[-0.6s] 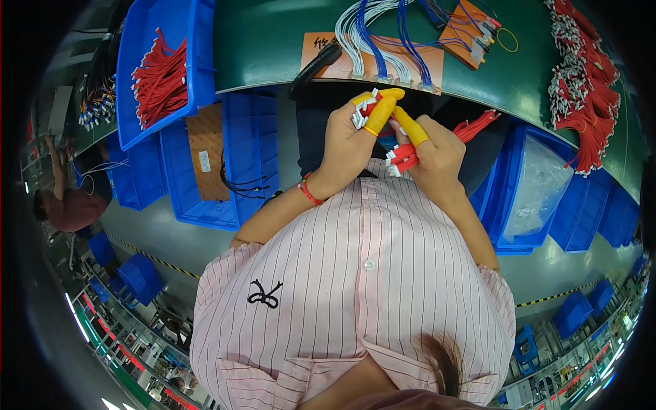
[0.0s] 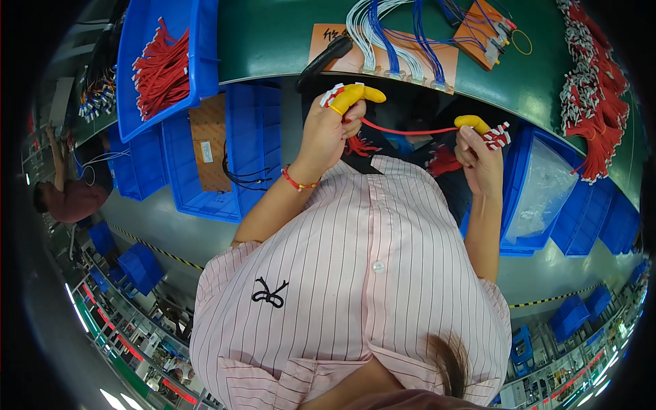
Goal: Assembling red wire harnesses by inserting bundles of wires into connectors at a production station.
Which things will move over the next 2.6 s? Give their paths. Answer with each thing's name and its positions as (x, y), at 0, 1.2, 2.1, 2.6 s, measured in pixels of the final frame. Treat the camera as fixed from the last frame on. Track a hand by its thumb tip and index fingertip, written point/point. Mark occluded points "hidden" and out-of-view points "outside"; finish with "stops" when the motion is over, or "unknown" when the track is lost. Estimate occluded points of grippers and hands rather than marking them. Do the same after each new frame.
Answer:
bundle of red wires with white connectors: (346, 121) (352, 114) (361, 108) (385, 117)
bundle of red wires with white connectors: (461, 153) (452, 130) (450, 126) (427, 130)
left hand: (349, 92)/(370, 95) (357, 86)/(379, 87) (367, 75)/(385, 80) (410, 121)/(416, 105)
right hand: (463, 128)/(455, 126) (443, 96)/(441, 110) (441, 94)/(438, 111) (409, 132)/(415, 107)

